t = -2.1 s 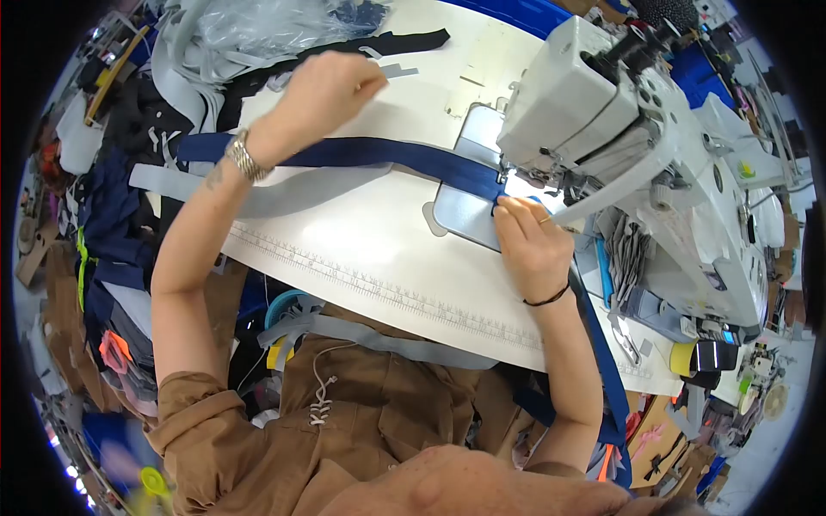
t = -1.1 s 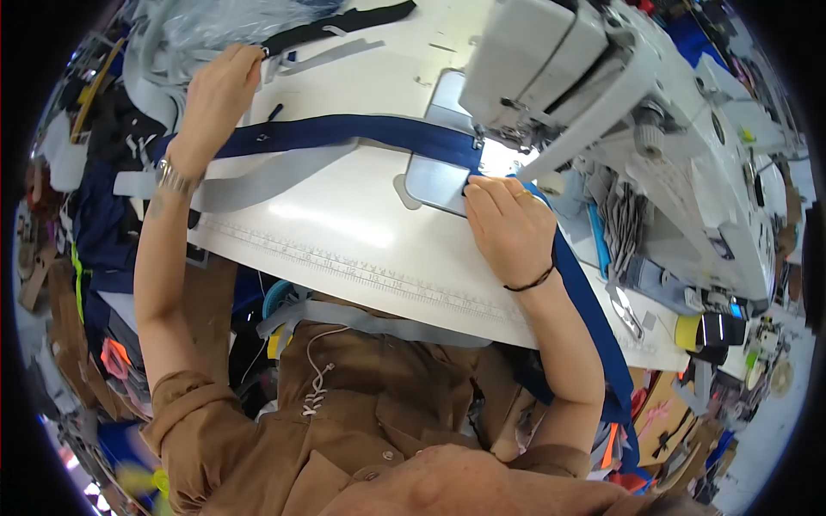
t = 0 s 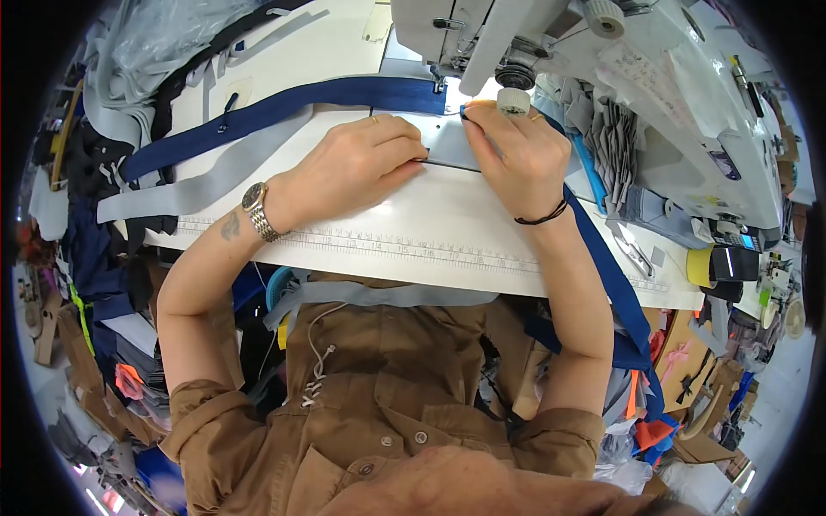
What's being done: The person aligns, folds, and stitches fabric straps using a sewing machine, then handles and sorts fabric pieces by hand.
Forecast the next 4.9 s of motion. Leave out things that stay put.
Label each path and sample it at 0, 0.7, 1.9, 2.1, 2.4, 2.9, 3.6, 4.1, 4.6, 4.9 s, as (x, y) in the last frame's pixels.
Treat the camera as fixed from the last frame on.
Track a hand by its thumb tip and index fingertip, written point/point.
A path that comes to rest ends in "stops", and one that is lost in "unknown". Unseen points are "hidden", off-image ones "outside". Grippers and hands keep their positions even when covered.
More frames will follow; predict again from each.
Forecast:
plain navy fabric strap: (609, 264) (602, 265) (598, 243) stops
small navy fabric tab: (425, 159) (414, 127) (436, 103) (438, 105) (437, 104) (440, 109) (435, 100) (437, 95) (438, 98) (433, 104)
left hand: (410, 166)/(419, 153) (407, 136)/(415, 117) (410, 113)/(420, 99) (412, 108)/(420, 97) (418, 113)/(420, 104) (414, 121)/(422, 108) (413, 120)/(418, 108) (417, 117)/(418, 107) (414, 117)/(423, 107) (409, 121)/(425, 107)
right hand: (473, 126)/(477, 118) (450, 158)/(454, 159) (464, 127)/(459, 121) (464, 128)/(460, 120) (458, 128)/(454, 118) (457, 131)/(457, 126) (457, 116)/(444, 105) (453, 118)/(451, 110) (449, 120)/(451, 114) (448, 122)/(446, 114)

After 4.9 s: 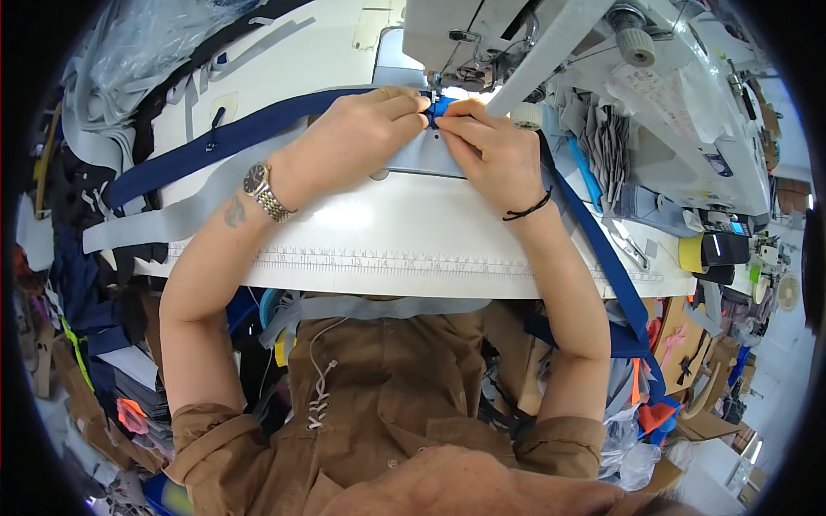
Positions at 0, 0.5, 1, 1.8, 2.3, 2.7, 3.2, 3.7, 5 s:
navy zipper strip: (271, 119) (271, 119) (273, 113) (275, 107) (230, 131) (240, 113) (235, 143) (284, 232) (226, 122)
grey fabric strip: (217, 187) (217, 187) (217, 187) (217, 187) (217, 187) (217, 187) (217, 187) (365, 310) (336, 193)
plain navy fabric strap: (599, 243) (593, 236) (598, 237) (603, 245) (581, 207) (585, 224) stops
left hand: (407, 132)/(423, 117) (400, 137)/(418, 117) (402, 115)/(416, 102) (401, 104)/(421, 91) (362, 163)/(372, 148) (140, 174)/(131, 164) (171, 238)/(157, 216) (346, 377)/(338, 344) (308, 229)/(285, 224)
right hand: (446, 132)/(444, 123) (446, 133)/(448, 126) (454, 122)/(449, 109) (457, 121)/(452, 106) (455, 124)/(444, 104) (393, 230)/(367, 222) (298, 351)/(281, 336) (357, 330)/(347, 315) (382, 244)/(391, 180)

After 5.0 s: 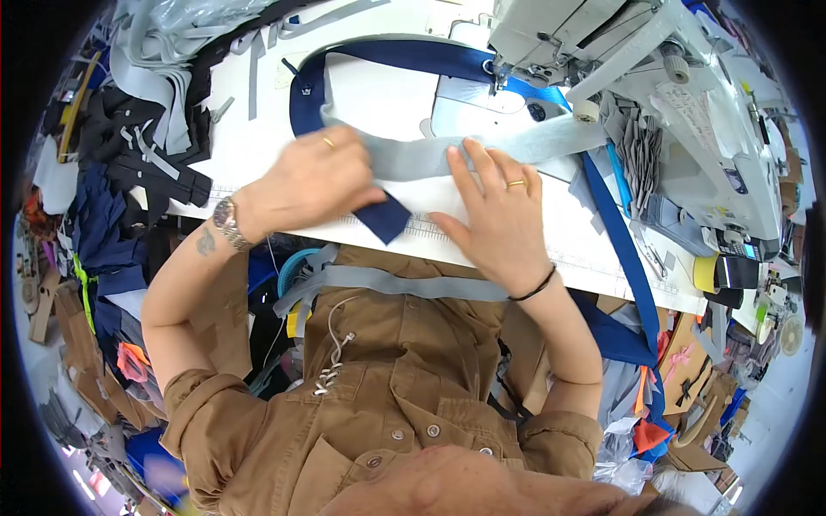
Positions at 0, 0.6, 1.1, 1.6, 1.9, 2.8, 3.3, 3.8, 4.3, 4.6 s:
navy zipper strip: (316, 67) (309, 46) (321, 43) (317, 46) (317, 43) (323, 41) (333, 34) stops
grey fabric strip: (400, 157) (359, 143) (256, 50) (246, 47) (250, 40) (251, 43) (262, 35) (253, 40) stops
plain navy fabric strap: (616, 226) (616, 226) (616, 226) (616, 226) (616, 226) (616, 226) (616, 226) (618, 216) (554, 163) (531, 164)
left hand: (370, 185)/(352, 174) (403, 99)/(375, 92) (468, 94)/(435, 90) (468, 97)/(446, 87) (466, 99)/(443, 89) (454, 109)/(485, 94) (464, 99)/(490, 89) (479, 145)/(504, 141) (518, 230)/(548, 179) (494, 250)/(520, 225)
right hand: (435, 211)/(454, 153) (486, 209)/(485, 166) (495, 155)/(496, 127) (490, 152)/(483, 128) (493, 150)/(488, 128) (499, 140)/(499, 112) (566, 164)/(573, 154) (626, 292)/(630, 295) (524, 199)/(521, 192) (535, 138)/(528, 128)

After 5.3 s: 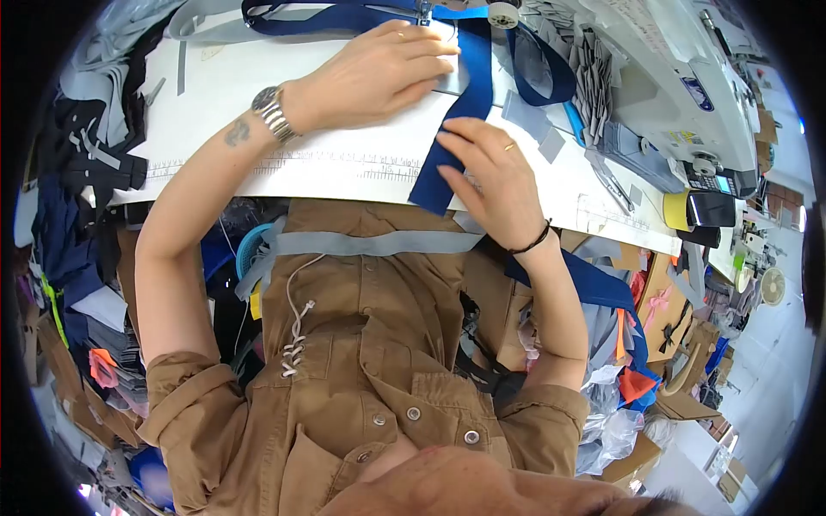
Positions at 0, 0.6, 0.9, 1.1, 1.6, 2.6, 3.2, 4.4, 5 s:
plain navy fabric strap: (476, 77) (485, 64) (464, 44) (464, 34) (463, 31) (557, 65) (558, 74) (559, 61) (558, 51)
left hand: (422, 86)/(444, 69) (409, 156)/(424, 144) (408, 87)/(419, 79) (405, 67)/(413, 61) (405, 64)/(387, 54) (379, 50)/(409, 35) (383, 43)/(409, 28) (383, 30)/(408, 20) (388, 25)/(408, 13)
right hand: (445, 173)/(446, 142) (459, 158)/(462, 124) (423, 103)/(433, 75) (423, 72)/(429, 59) (437, 59)/(438, 51) (435, 56)/(431, 43) (436, 51)/(433, 40) (440, 47)/(432, 35) (436, 43)/(436, 34)

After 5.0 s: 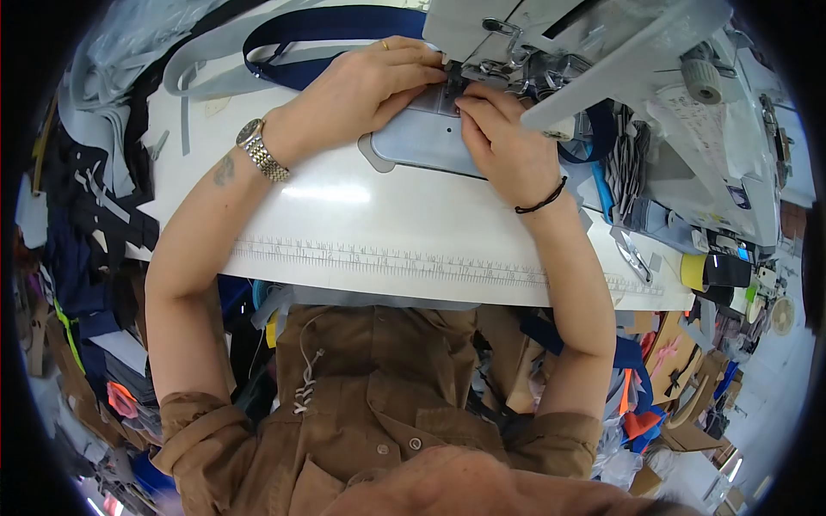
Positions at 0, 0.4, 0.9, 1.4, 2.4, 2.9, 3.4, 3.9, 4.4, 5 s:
navy zipper strip: (253, 41) (216, 51) (178, 62) hidden hidden hidden hidden hidden hidden hidden
grey fabric strip: (173, 74) (143, 111) (147, 113) hidden hidden hidden hidden hidden hidden hidden
plain navy fabric strap: (600, 132) (482, 25) outside hidden hidden hidden hidden hidden hidden hidden
grey fabric strip: (381, 301) (381, 301) (381, 301) (381, 301) (348, 304) (267, 326) (192, 180) (198, 179) (168, 167) (156, 165)
left hand: (412, 90)/(436, 75) (344, 5)/(344, 10) outside unknown
right hand: (467, 114)/(467, 105) (476, 107)/(484, 89) (475, 106)/(480, 95) unknown

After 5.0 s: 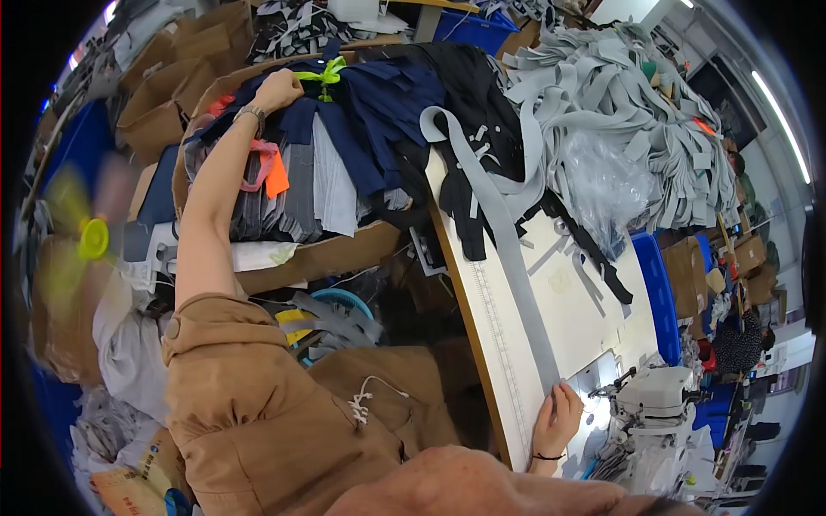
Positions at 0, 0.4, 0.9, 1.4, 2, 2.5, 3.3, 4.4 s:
grey fabric strip: (503, 232) (503, 228) (503, 222) (503, 228) (503, 226) (504, 234) (562, 383) (562, 383)
navy zipper strip: hidden hidden hidden hidden (229, 106) (197, 56) (556, 338) (540, 301)
left hand: (298, 93)/(295, 92) (291, 79)/(292, 86) (261, 104)/(259, 103) (238, 99)/(228, 100) (212, 130)/(207, 127) (117, 49)/(117, 42) (572, 220)/(589, 226) (552, 371)/(570, 369)

